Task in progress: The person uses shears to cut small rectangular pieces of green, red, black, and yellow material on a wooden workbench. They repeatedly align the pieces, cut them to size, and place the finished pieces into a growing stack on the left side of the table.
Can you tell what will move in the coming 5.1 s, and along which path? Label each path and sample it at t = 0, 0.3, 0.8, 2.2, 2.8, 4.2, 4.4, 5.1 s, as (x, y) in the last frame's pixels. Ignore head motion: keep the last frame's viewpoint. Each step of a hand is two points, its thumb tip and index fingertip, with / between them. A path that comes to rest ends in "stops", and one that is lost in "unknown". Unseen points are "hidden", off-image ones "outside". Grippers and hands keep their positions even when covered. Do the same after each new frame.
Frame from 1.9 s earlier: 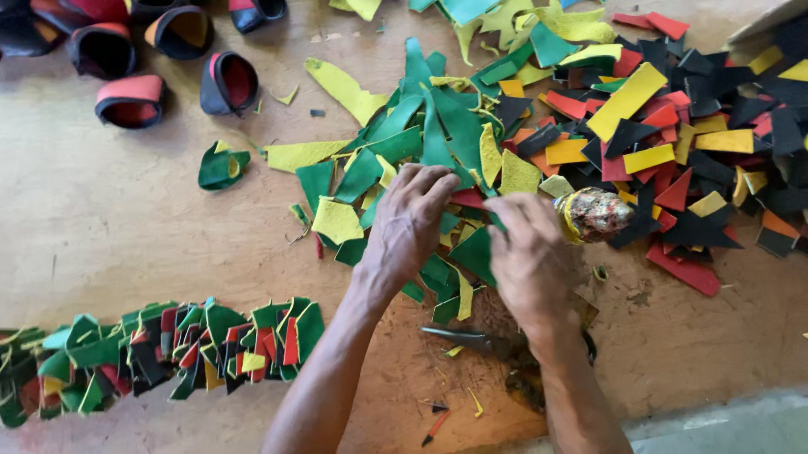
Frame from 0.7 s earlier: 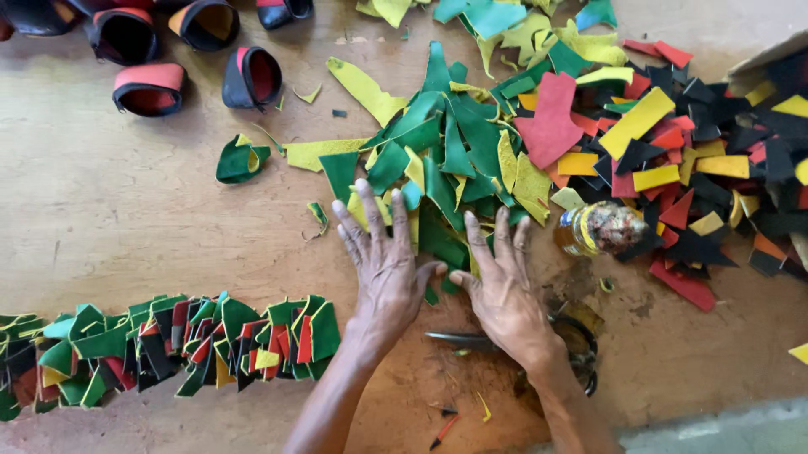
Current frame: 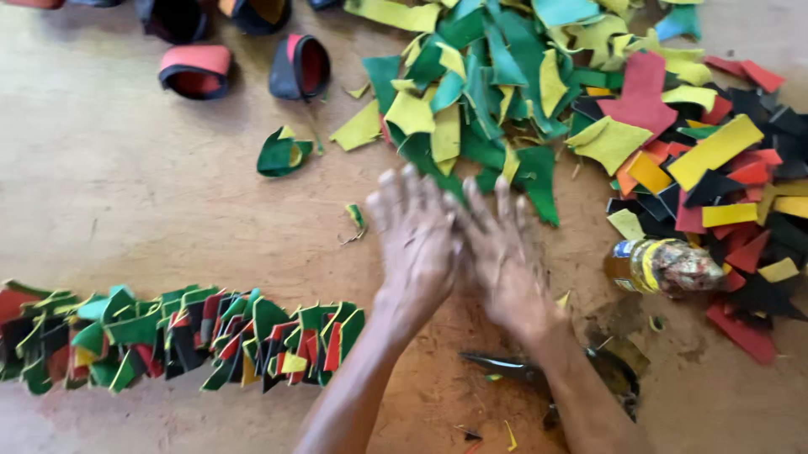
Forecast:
pile of green and yellow leather scraps: (467, 95) (475, 70) (478, 61) (488, 84) (473, 54) (474, 62) stops
glass glue jar: (635, 266) (635, 266) (635, 266) (630, 295) (513, 334) (509, 422) (502, 414) (494, 372)
yellow jar lid crusted with glue: (679, 267) (679, 267) (679, 267) (693, 305) (533, 333) (517, 431) (509, 415) hidden
curled green and yellow leather scrap: (283, 153) (283, 153) (283, 153) (283, 153) (283, 153) (283, 153) (283, 153) (346, 155)
left hand: (453, 219)/(421, 171) (447, 189)/(433, 131) (384, 230)/(381, 212) (551, 403)/(544, 311) (536, 354)/(522, 302) (529, 450)/(547, 409) (516, 435)/(533, 399) (505, 377)/(511, 371)
right hand: (465, 229)/(449, 178) (465, 167)/(457, 127) (395, 163)/(366, 119) (614, 304)/(672, 275) (495, 127)/(498, 89) (584, 378)/(576, 352) (553, 331)/(547, 306) (349, 153)/(335, 143)

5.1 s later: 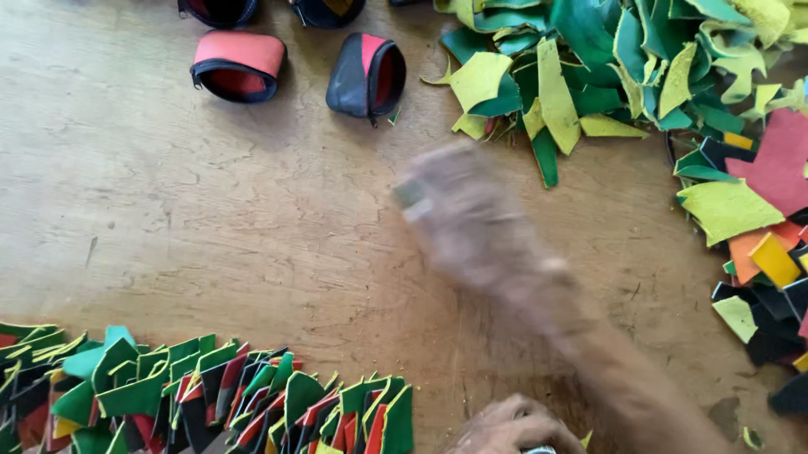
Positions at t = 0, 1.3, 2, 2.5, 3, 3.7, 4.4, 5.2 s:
glass glue jar: (537, 450) outside outside outside outside outside outside outside
yellow jar lid crusted with glue: hidden outside outside outside outside outside (706, 400) (706, 400)
curled green and yellow leather scrap: (409, 195) (533, 123) stops
left hand: outside outside outside outside outside/(592, 439) outside outside/(573, 380) outside
right hand: (413, 193)/(397, 179) (710, 402)/(721, 359) (673, 394)/(711, 336) (578, 426)/(572, 375) outside outside outside/(659, 429) outside/(430, 446)

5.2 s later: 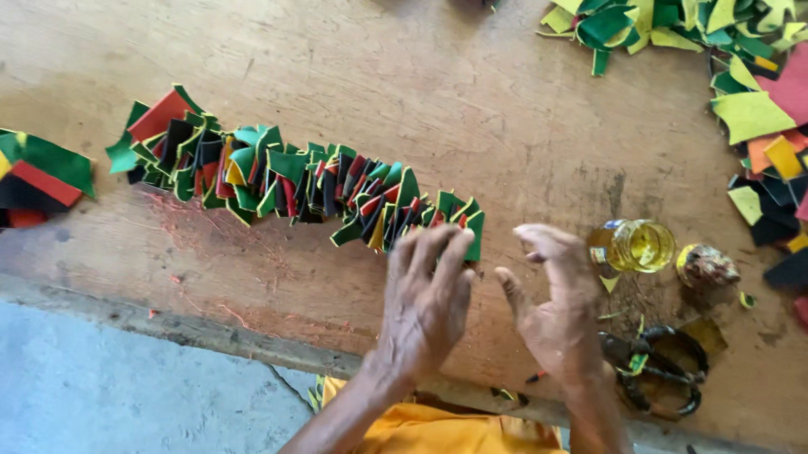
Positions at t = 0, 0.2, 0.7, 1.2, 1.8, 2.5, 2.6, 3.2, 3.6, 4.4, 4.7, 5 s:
green leather piece with yellow back: (473, 235) (462, 205) (491, 225) (521, 249) (536, 254) (567, 269) (570, 272) (576, 263) (594, 282) (598, 169) (629, 156) (639, 157)
left hand: (467, 275)/(469, 232) (468, 258)/(470, 208) (471, 255)/(503, 221) (518, 259)/(502, 238) (534, 272)/(535, 237) (554, 283)/(567, 245) (555, 288)/(570, 246) (560, 278)/(572, 235) (574, 295)/(592, 250) (577, 191)/(598, 174) (617, 168)/(637, 159) (622, 184)/(645, 161)
right hand: (494, 269)/(521, 229) (580, 270)/(666, 228) (575, 268)/(659, 213) (588, 311)/(607, 251) (601, 304)/(607, 252) (569, 358)/(633, 257) (567, 362)/(635, 251) (558, 358)/(609, 276) (570, 339)/(644, 243) (666, 281)/(765, 214) (683, 247)/(778, 187) (659, 254)/(773, 186)

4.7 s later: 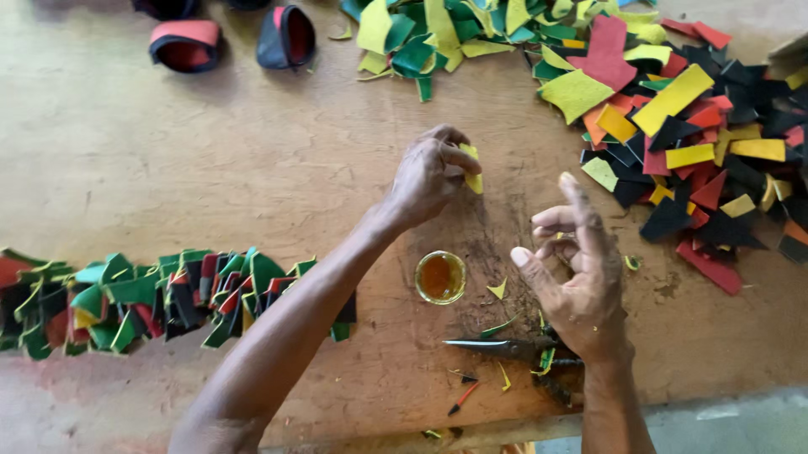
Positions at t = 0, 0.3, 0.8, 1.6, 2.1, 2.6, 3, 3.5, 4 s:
green leather piece with yellow back: (471, 168) (483, 165) (511, 159) (502, 182) stops
red and black leather piece: (346, 306) (346, 306) (346, 306) (346, 306) (346, 306) (352, 317) (363, 315) (403, 335) (405, 331)
left hand: (466, 181)/(479, 169) (479, 192)/(490, 166) (499, 182)/(515, 117) (455, 188)/(463, 140) (344, 327)/(352, 292) (333, 312)/(361, 290) (351, 308)/(356, 289) (387, 336)/(385, 316) (397, 329)/(400, 305)
right hand: (517, 253)/(566, 181) (504, 263)/(568, 178) (494, 278)/(564, 186) (443, 315)/(521, 207) (460, 320)/(524, 226) (481, 338)/(530, 260) (491, 355)/(535, 288) (402, 422)/(426, 306) (406, 412)/(431, 304)

